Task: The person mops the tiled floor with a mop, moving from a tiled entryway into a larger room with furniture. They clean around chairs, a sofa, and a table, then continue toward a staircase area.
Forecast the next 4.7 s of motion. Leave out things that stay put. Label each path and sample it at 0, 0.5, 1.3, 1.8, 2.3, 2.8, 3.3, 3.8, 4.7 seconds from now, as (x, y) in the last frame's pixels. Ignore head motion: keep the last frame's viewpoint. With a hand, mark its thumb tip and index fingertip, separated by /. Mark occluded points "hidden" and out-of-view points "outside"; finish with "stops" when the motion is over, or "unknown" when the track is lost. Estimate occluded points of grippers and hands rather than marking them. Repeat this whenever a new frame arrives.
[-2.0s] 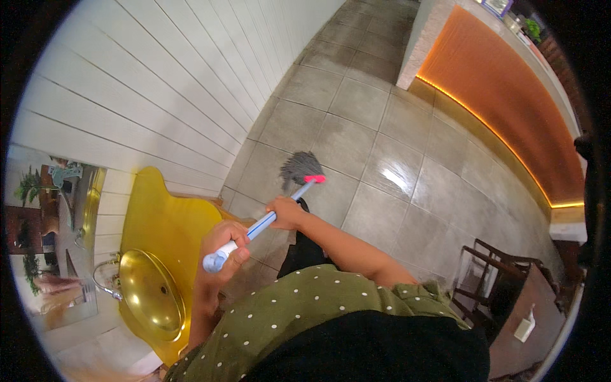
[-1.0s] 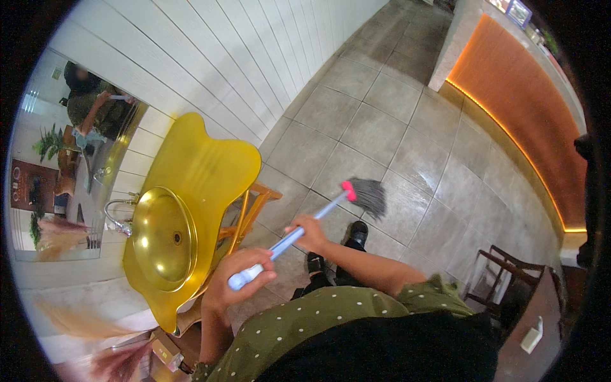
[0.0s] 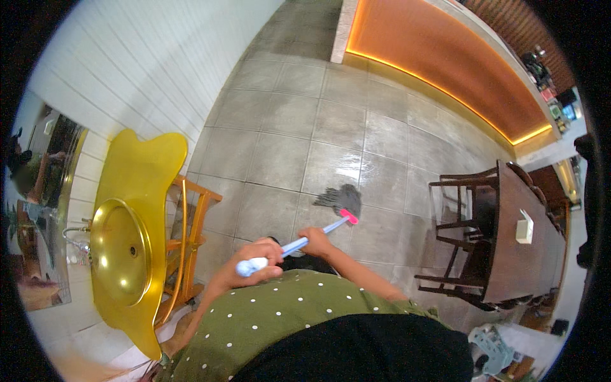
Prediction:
string mop with blue handle: (327, 229) (409, 241) (242, 289) (227, 312) (362, 351) (391, 356) (308, 381) outside outside
left hand: (282, 273)/(271, 268) (388, 291)/(384, 281) (205, 369)/(200, 362) (208, 381)/(201, 377) outside outside outside outside outside
right hand: (298, 248)/(301, 242) (386, 255)/(388, 251) (226, 306)/(222, 302) (217, 322)/(218, 316) (328, 343)/(332, 339) (361, 348)/(363, 345) (279, 374)/(278, 369) outside outside/(379, 381)

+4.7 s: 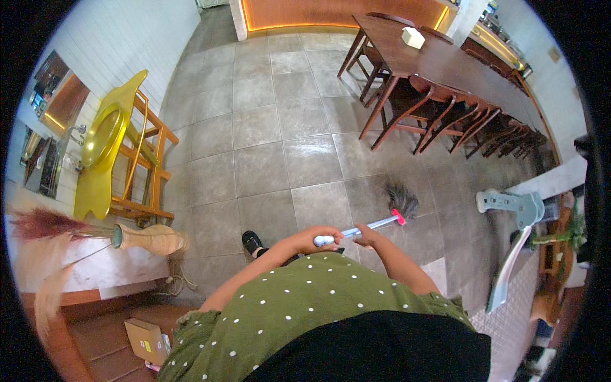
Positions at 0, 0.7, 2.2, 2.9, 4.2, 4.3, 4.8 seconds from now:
string mop with blue handle: (375, 225) (267, 261) (389, 212) (249, 307) (448, 292) (448, 293) (368, 352)
left hand: (335, 251)/(337, 245) (229, 323)/(223, 319) (344, 256)/(350, 246) outside/(192, 377) (434, 342)/(432, 335) (433, 343)/(432, 336) outside
right hand: (351, 242)/(355, 227) (260, 282)/(248, 280) (367, 222)/(372, 207) (238, 312)/(229, 310) (422, 291)/(424, 286) (424, 291)/(426, 287) (339, 350)/(338, 344)

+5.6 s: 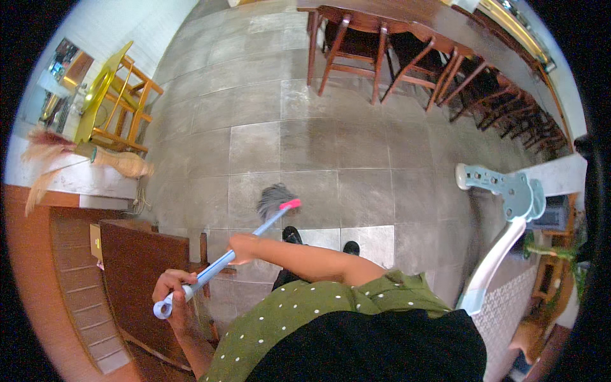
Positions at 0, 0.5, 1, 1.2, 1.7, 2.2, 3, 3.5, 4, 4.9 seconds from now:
string mop with blue handle: (260, 230) (432, 243) (430, 248) (393, 261) (240, 325) (285, 348) (419, 338) (408, 344) outside outside
left hand: (185, 293)/(187, 293) (412, 279)/(410, 271) (401, 282)/(401, 274) (347, 309)/(346, 304) outside outside (393, 372)/(392, 366) outside/(374, 378) outside outside
right hand: (232, 265)/(236, 258) (401, 250)/(403, 247) (400, 253)/(401, 250) (359, 267)/(360, 264) (239, 331)/(237, 328) (261, 350)/(262, 340) (395, 331)/(402, 317) (384, 335)/(387, 330) outside/(289, 380) outside

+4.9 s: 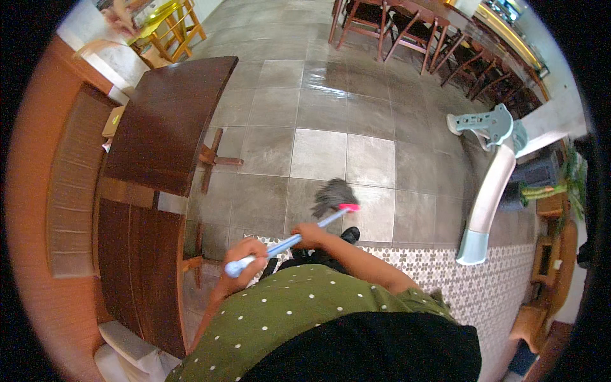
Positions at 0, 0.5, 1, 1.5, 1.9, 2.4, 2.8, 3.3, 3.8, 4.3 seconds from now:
string mop with blue handle: (321, 224) (385, 232) (274, 218) (256, 250) (367, 282) (408, 288) (331, 308) (199, 320) (264, 344) (397, 338)
left hand: (264, 261)/(261, 258) (346, 270)/(347, 260) (252, 285)/(242, 276) (220, 309)/(219, 310) (328, 326)/(324, 323) (379, 336)/(381, 327) (288, 368)/(286, 356) (219, 379)/(214, 375) outside (369, 379)/(372, 374)
right hand: (293, 249)/(295, 241) (361, 243)/(363, 240) (258, 241)/(247, 232) (242, 275)/(243, 266) (333, 287)/(338, 283) (383, 291)/(387, 283) (310, 306)/(308, 299) (211, 324)/(211, 320) (244, 341)/(248, 335) (371, 331)/(379, 324)

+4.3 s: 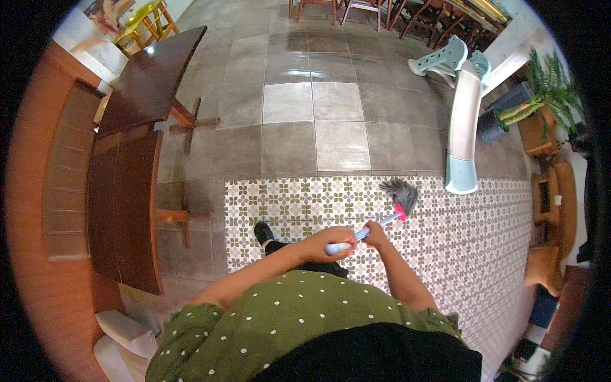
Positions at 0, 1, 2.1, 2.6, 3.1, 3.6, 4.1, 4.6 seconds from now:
string mop with blue handle: (382, 223) (209, 270) (331, 283) (211, 304) (202, 322) (321, 353) (350, 346) (291, 350)
left hand: (351, 256)/(353, 249) (190, 340)/(182, 336) (282, 332)/(280, 325) (179, 370)/(173, 361) outside outside outside outside
right hand: (357, 239)/(364, 229) (213, 291)/(201, 287) (317, 281)/(320, 271) (212, 311)/(205, 306) (207, 330)/(205, 323) (308, 339)/(312, 334) (333, 333)/(336, 327) (284, 335)/(282, 330)

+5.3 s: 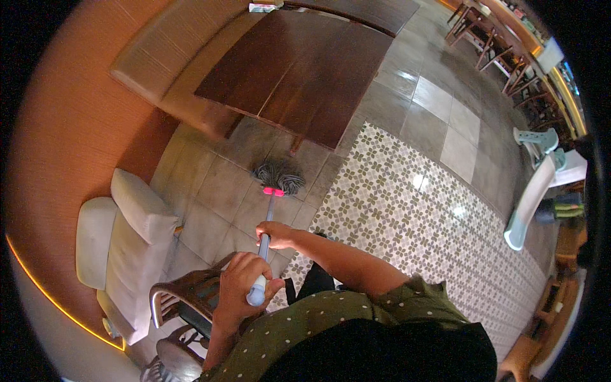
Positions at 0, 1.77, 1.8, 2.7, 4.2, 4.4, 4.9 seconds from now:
string mop with blue handle: (269, 218) (343, 294) (330, 290) (227, 223) (119, 160) (119, 160) (149, 157)
left hand: (282, 282)/(266, 276) (328, 366)/(322, 360) (316, 366)/(309, 359) (229, 279)/(225, 274) (96, 174)/(95, 172) (96, 171)/(95, 169) (102, 165)/(106, 165)
right hand: (259, 245)/(260, 238) (311, 290)/(309, 279) (296, 286)/(294, 274) (232, 235)/(235, 228) (130, 188)/(134, 184) (131, 189)/(136, 182) (167, 191)/(172, 185)

